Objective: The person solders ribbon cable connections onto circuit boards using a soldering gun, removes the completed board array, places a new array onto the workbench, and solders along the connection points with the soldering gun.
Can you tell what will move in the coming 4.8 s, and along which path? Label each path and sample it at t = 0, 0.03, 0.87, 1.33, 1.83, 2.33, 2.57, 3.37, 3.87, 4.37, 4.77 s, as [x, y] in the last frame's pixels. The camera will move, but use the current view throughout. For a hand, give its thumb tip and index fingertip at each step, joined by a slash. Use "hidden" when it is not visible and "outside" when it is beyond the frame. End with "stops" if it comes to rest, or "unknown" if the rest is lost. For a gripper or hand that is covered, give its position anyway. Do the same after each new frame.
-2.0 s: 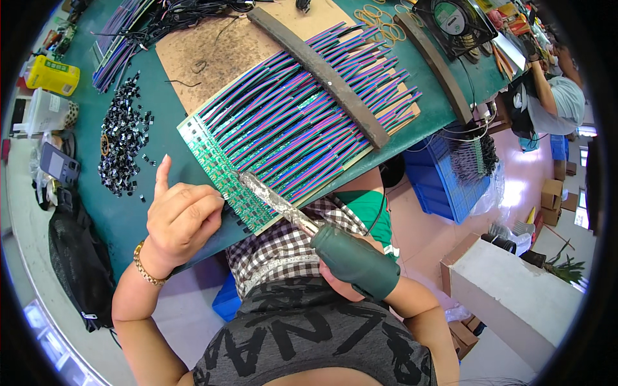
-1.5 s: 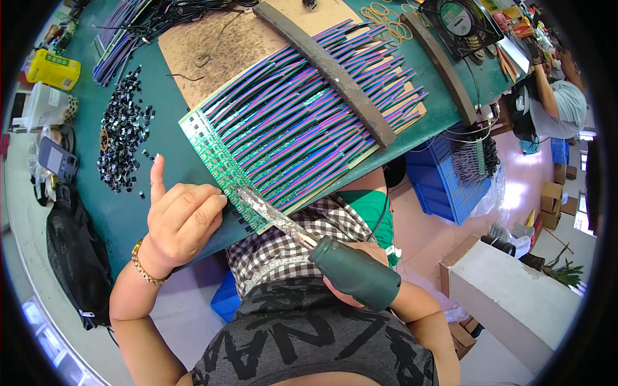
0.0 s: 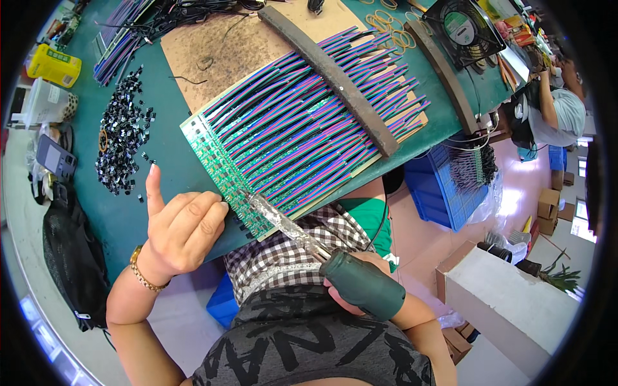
green soldering gun: [337, 266] [336, 266] [340, 257] [341, 252] [328, 255] [318, 258] [317, 258] [324, 261] [321, 260] [330, 261] [320, 262]
left hand: [215, 207]/[217, 205] [215, 207]/[217, 205] [148, 164]/[152, 155] [203, 189]/[206, 186] [205, 196]/[210, 197] [207, 197]/[213, 196] [209, 200]/[213, 198] [210, 201]/[215, 196] [216, 205]/[216, 195] stops
right hand: [330, 285]/[326, 276] [330, 284]/[326, 275] [329, 273]/[329, 263] [331, 272]/[328, 269] [321, 283]/[321, 255] [315, 282]/[314, 260] [316, 282]/[313, 268] [320, 283]/[316, 270] [315, 282]/[317, 269] stops

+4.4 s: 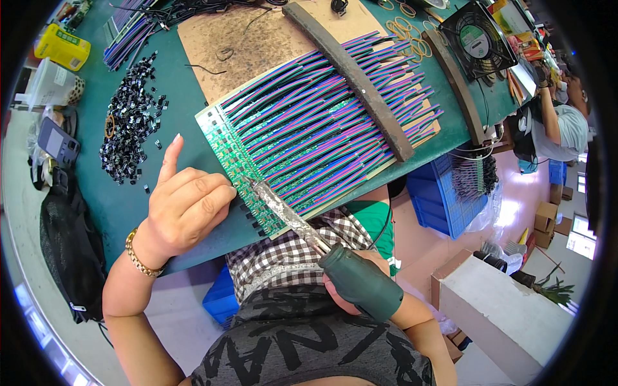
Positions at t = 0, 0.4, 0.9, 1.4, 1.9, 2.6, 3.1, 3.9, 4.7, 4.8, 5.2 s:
green soldering gun: [336, 262] [326, 262] [326, 263] [339, 261] [347, 256] [326, 258] [330, 258] [337, 250] [329, 244] [326, 244] [317, 249]
right hand: [325, 281]/[326, 267] [321, 279]/[324, 265] [323, 284]/[323, 268] [327, 285]/[328, 262] [334, 277]/[330, 269] [317, 282]/[317, 262] [320, 284]/[321, 264] [317, 281]/[319, 249] [322, 278]/[324, 250] [319, 282]/[320, 253] [314, 276]/[317, 249]

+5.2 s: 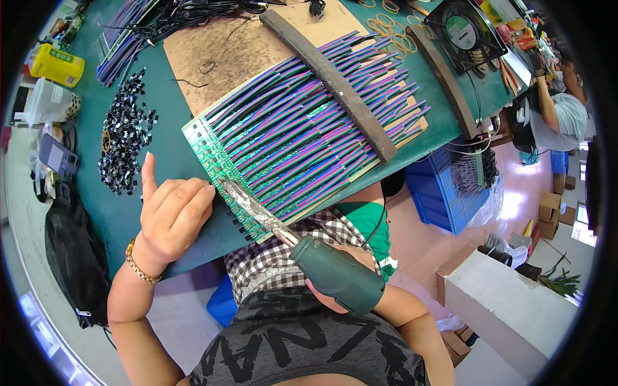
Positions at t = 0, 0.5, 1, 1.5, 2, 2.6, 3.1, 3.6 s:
green soldering gun: [308, 252] [305, 255] [314, 258] [321, 258] [319, 250] [314, 253] [314, 253] [321, 252]
right hand: [307, 278]/[307, 252] [305, 280]/[303, 257] [313, 279]/[305, 264] [314, 280]/[312, 263] [309, 281]/[308, 254] [311, 285]/[309, 261] stops

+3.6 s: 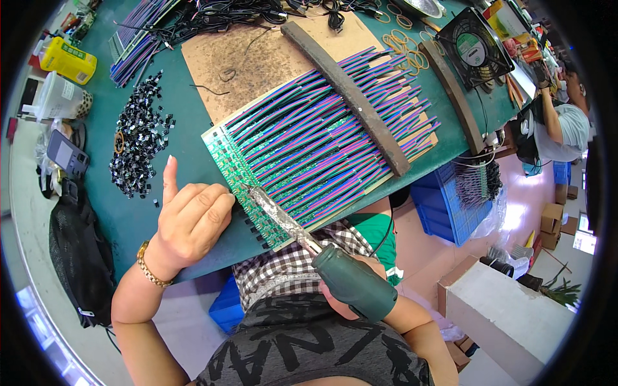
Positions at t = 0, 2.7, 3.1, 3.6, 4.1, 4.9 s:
green soldering gun: [329, 261] [358, 243] [345, 249] [334, 259] [337, 265] [344, 262]
left hand: [224, 201]/[226, 196] [160, 303]/[144, 310] [218, 209]/[228, 196] stops
right hand: [320, 292]/[320, 267] [344, 272]/[346, 255] [332, 282]/[332, 278] [321, 297]/[321, 272] [329, 289]/[328, 283] [329, 285]/[330, 282]

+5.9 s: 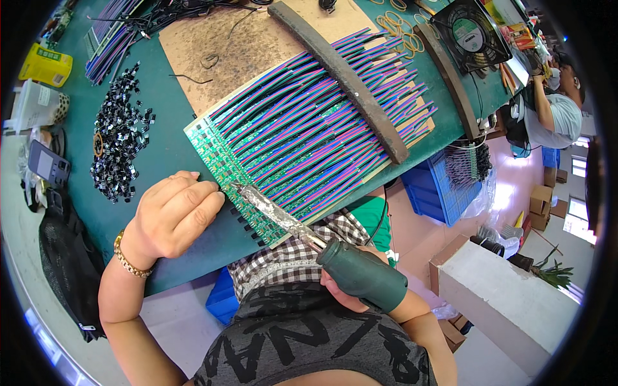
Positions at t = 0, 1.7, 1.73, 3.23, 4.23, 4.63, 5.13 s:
green soldering gun: [334, 256] [326, 254] [328, 253] [346, 239] [318, 249] [319, 249] [330, 251]
left hand: [211, 207]/[217, 191] [211, 208]/[218, 190] [211, 208]/[218, 190] [152, 151]/[159, 140] [205, 189]/[209, 183] stops
right hand: [328, 280]/[327, 275] [322, 285]/[319, 262] [321, 287]/[317, 262] [332, 262]/[333, 259] [317, 280]/[313, 255] [316, 280]/[314, 256] [321, 286]/[318, 261]

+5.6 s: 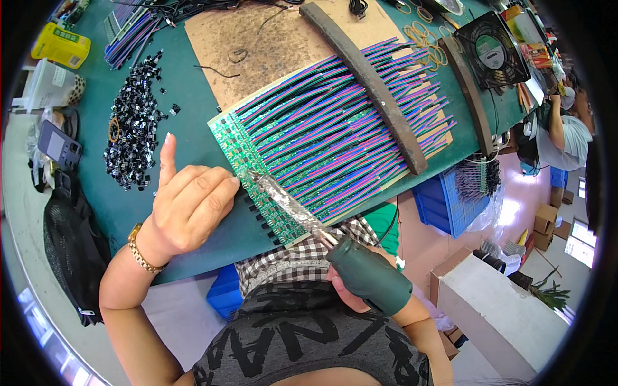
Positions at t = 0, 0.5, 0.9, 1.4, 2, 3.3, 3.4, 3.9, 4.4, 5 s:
green soldering gun: [344, 253] [334, 253] [345, 251] [348, 245] [497, 174] [370, 229] [352, 236] [334, 244] [341, 245] [339, 247]
left hand: [223, 184]/[229, 180] [227, 183]/[230, 179] [227, 184]/[230, 180] [222, 184]/[230, 179] [164, 120]/[165, 110] [221, 176]/[223, 168] [222, 181]/[226, 173] [221, 183]/[225, 172] [224, 183]/[228, 173] [219, 179]/[226, 174]
right hand: [331, 279]/[328, 267] [326, 285]/[327, 257] [338, 273]/[334, 265] [336, 268]/[335, 258] [457, 197]/[471, 177] [353, 257]/[353, 234] [333, 277]/[330, 247] [324, 277]/[323, 242] [327, 283]/[325, 250] [327, 278]/[326, 255]

